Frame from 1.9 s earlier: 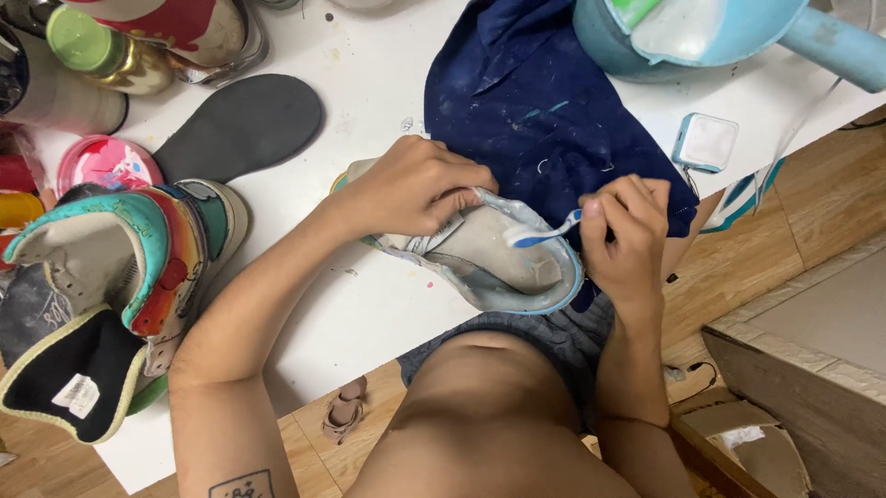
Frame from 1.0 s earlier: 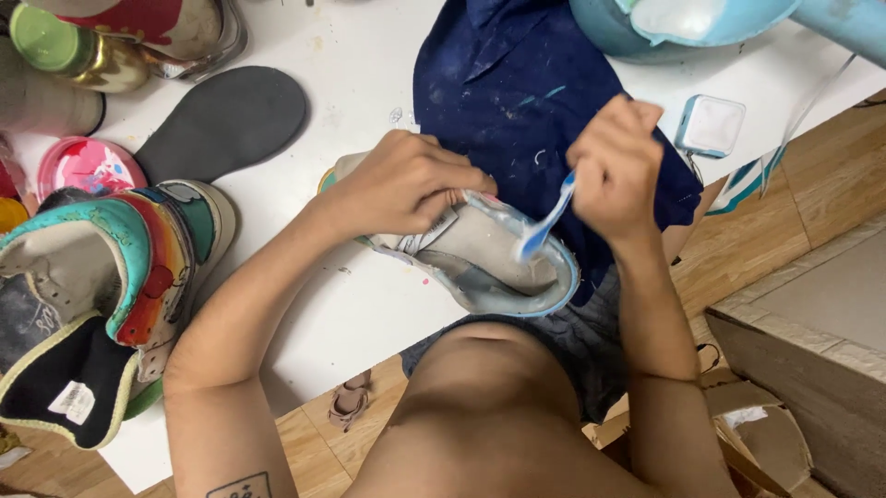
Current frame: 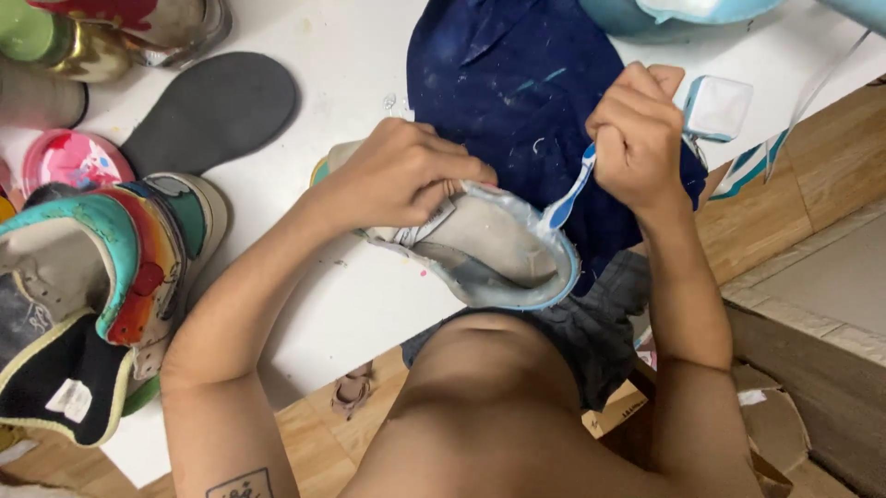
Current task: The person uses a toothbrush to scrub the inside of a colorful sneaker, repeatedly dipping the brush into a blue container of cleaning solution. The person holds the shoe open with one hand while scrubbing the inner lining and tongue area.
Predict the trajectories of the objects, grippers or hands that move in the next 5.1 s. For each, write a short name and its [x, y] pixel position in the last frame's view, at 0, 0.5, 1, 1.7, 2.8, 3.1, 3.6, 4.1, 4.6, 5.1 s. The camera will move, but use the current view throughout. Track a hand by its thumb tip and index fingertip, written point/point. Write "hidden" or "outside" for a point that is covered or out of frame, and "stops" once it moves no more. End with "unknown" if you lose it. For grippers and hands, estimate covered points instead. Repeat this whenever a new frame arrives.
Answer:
blue and white toothbrush: [581, 180] [564, 174] [540, 224] [565, 178] [599, 203] [582, 242] [587, 231] [602, 194] [578, 221] [576, 229]
left hand: [446, 173]/[496, 185] [446, 178]/[496, 198] [457, 183]/[498, 207] [449, 177]/[497, 199] [470, 184]/[508, 196] [465, 185]/[507, 201] [451, 178]/[495, 204] [464, 175]/[494, 197] [472, 173]/[495, 194] [471, 184]/[498, 196]
right hand: [603, 118]/[593, 158] [608, 112]/[599, 140] [568, 138]/[562, 172] [587, 109]/[572, 150] [632, 142]/[608, 173] [622, 157]/[601, 184] [619, 157]/[608, 190] [643, 131]/[629, 167] [631, 131]/[621, 168] [625, 148]/[605, 180]

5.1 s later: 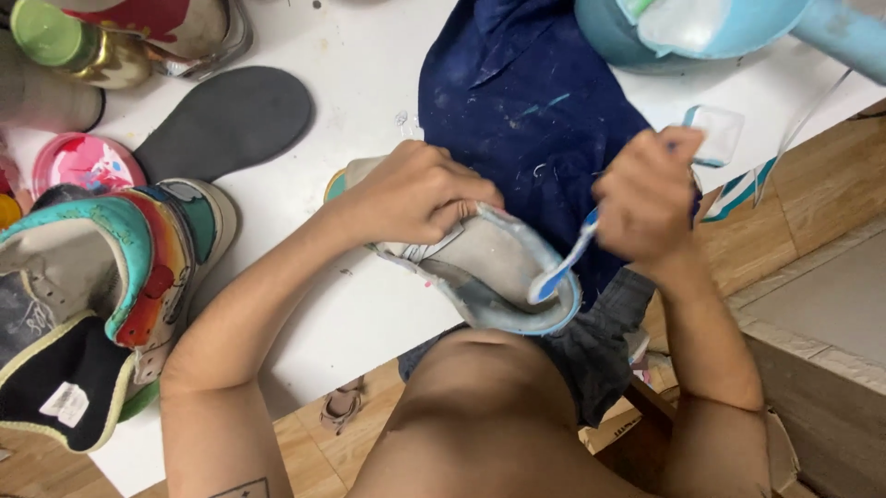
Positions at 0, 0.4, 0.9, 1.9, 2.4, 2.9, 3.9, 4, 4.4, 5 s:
blue and white toothbrush: [579, 249] [585, 235] [574, 234] [612, 203] stops
left hand: [480, 202]/[507, 215] [487, 202]/[509, 212] [483, 202]/[514, 206] [481, 206]/[514, 196] stops
right hand: [626, 173]/[607, 203] [653, 147]/[628, 166] [643, 151]/[603, 184] [646, 143]/[624, 176] stops

